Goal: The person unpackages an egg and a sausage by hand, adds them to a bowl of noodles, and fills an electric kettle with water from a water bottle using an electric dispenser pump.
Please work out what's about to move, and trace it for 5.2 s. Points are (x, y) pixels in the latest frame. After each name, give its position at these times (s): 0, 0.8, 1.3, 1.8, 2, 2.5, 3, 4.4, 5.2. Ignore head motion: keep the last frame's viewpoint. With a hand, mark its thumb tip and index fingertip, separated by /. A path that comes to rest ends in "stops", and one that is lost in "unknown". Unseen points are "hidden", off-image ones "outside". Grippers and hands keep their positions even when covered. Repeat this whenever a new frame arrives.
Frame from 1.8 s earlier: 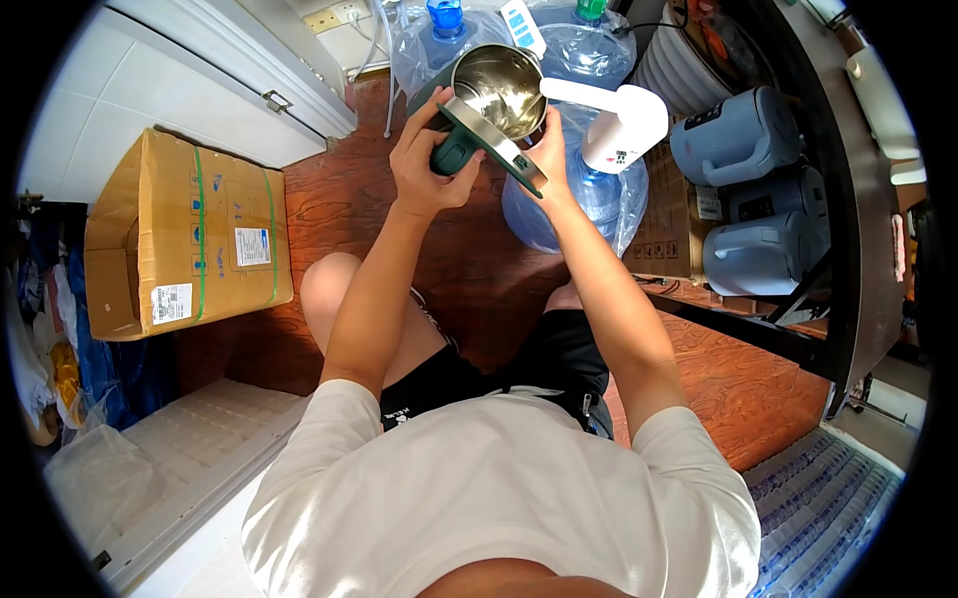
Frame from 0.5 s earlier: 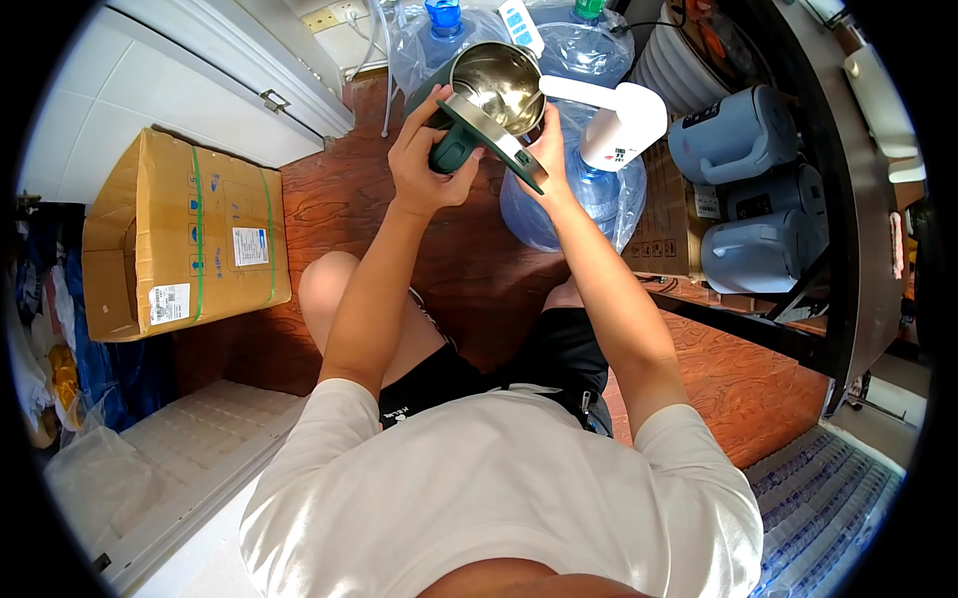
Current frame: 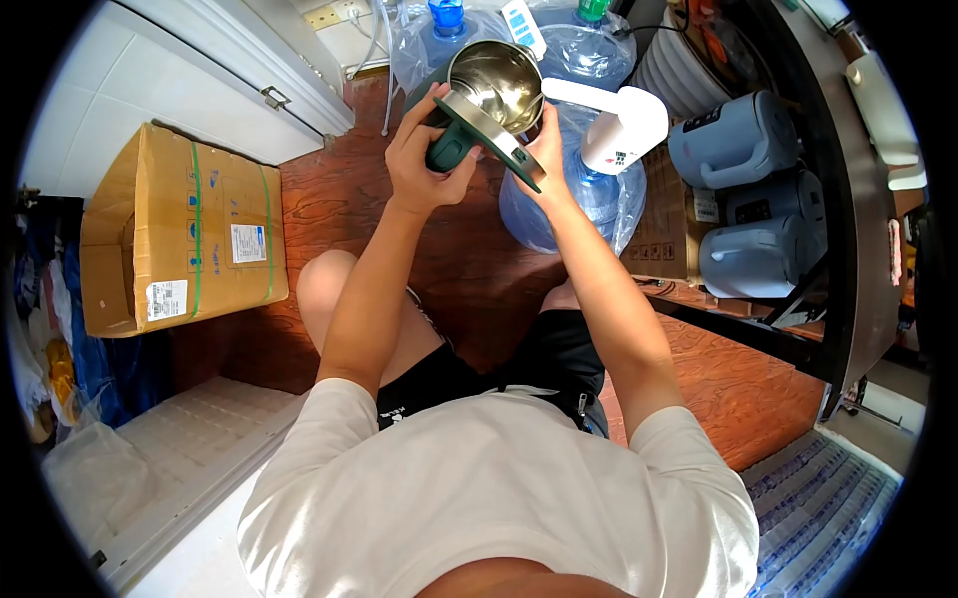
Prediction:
green electric kettle: (485, 108) (487, 108) (494, 121) (481, 140) (479, 140) (482, 146) (484, 147) (478, 158) (490, 163)
right hand: (484, 140)/(523, 96) (485, 140)/(526, 98) (489, 157)/(533, 117) (474, 171)/(526, 136) (474, 174)/(531, 135) (472, 174)/(541, 144) (474, 175)/(541, 148) (474, 187)/(531, 168) (485, 185)/(549, 163)

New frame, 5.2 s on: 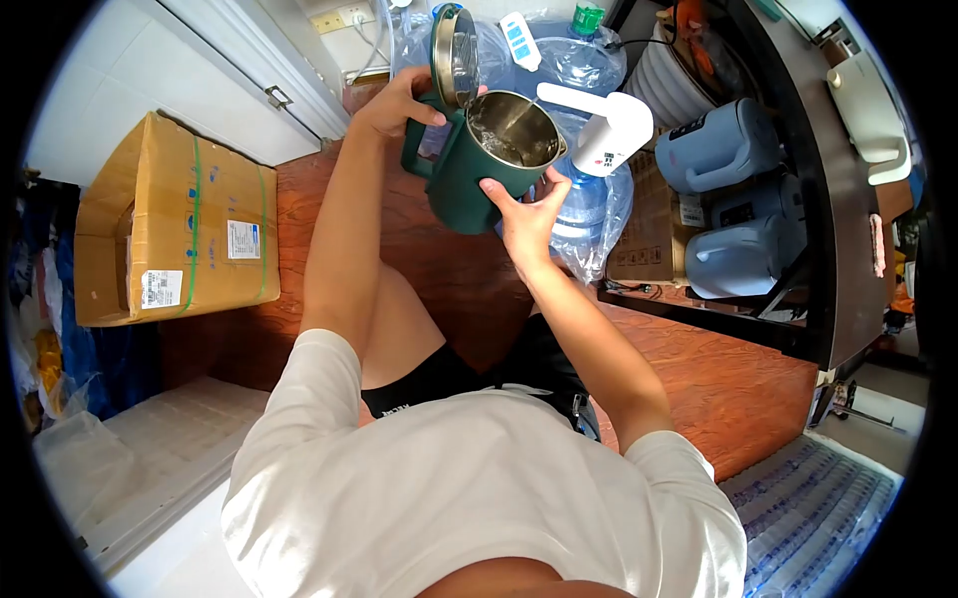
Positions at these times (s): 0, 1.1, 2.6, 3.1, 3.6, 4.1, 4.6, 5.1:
left hand: (438, 123)/(463, 80) (445, 118)/(477, 81) (442, 117)/(481, 72) (439, 114)/(477, 76) (442, 115)/(480, 78) (441, 116)/(481, 78) (439, 117)/(479, 77) (434, 114)/(470, 72)

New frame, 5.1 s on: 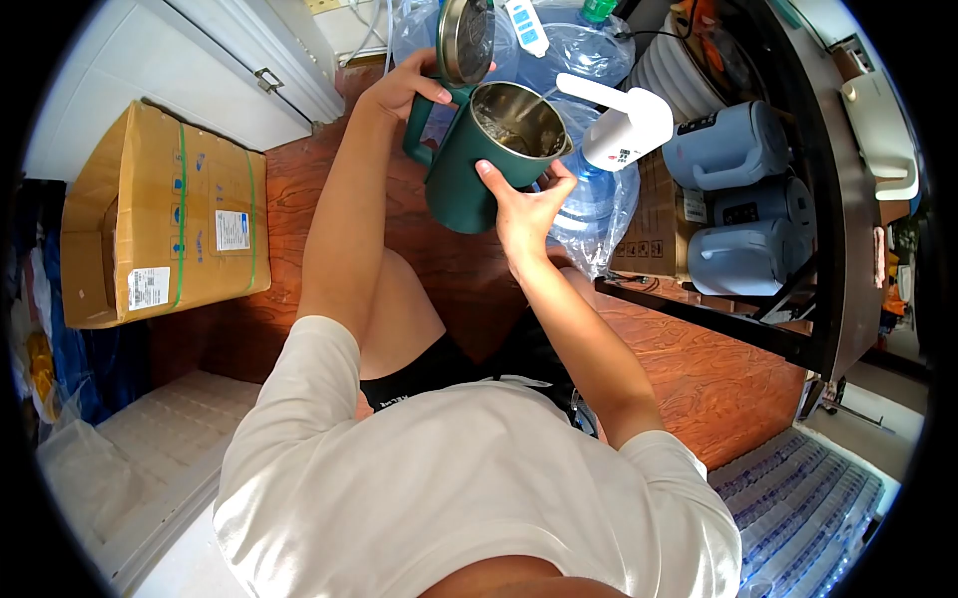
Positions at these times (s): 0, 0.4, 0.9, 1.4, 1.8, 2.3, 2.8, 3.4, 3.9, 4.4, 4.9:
green electric kettle: (491, 155) (492, 156) (492, 160) (491, 163) (495, 162) (495, 146) (490, 132) (503, 119) (506, 122) (502, 127) (506, 129)
left hand: (442, 101)/(482, 57) (442, 99)/(482, 58) (449, 101)/(488, 63) (449, 103)/(493, 66) (450, 101)/(495, 63) (442, 95)/(480, 50) (436, 94)/(467, 41) (454, 73)/(465, 37) (456, 102)/(462, 49) (453, 104)/(478, 46) (453, 105)/(478, 46)
right hand: (483, 161)/(547, 156) (484, 162)/(547, 157) (488, 164)/(549, 161) (488, 168)/(549, 166) (490, 167)/(552, 164) (489, 155)/(555, 146) (488, 151)/(549, 133) (489, 163)/(547, 136) (496, 163)/(553, 135) (507, 160)/(551, 130) (642, 136)/(678, 122)

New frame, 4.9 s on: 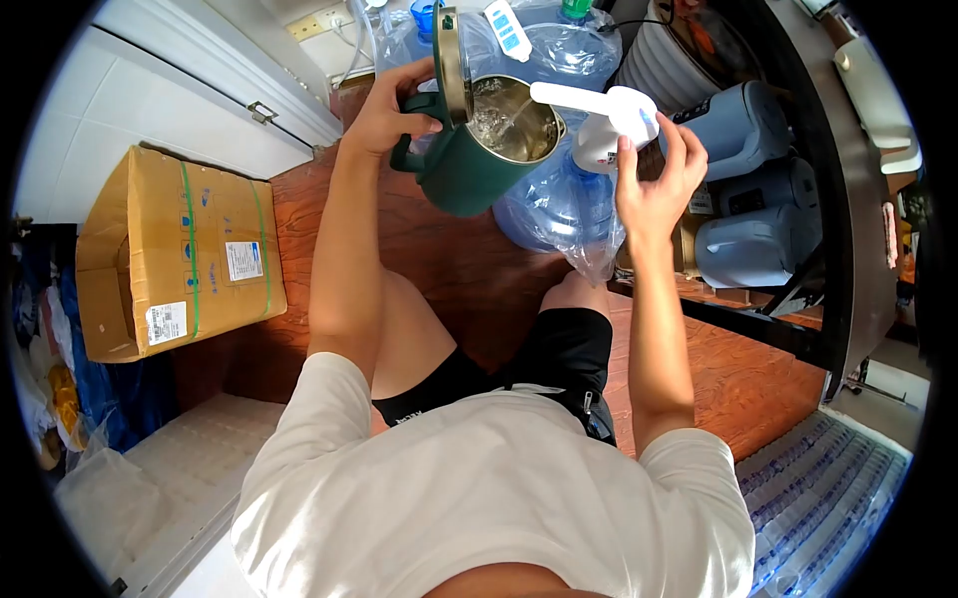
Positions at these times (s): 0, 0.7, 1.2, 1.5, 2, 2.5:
green electric kettle: (486, 147) (482, 148) (483, 150) (482, 150) (475, 155) (390, 194)
left hand: (430, 129)/(449, 65) (439, 131)/(456, 68) (436, 130)/(455, 69) (436, 128)/(455, 65) (423, 138)/(441, 72) (317, 191)/(320, 132)
right hand: (625, 138)/(661, 119) (624, 135)/(657, 111) (623, 130)/(647, 115) (622, 134)/(653, 115) (540, 209)/(559, 209) (381, 256)/(431, 136)

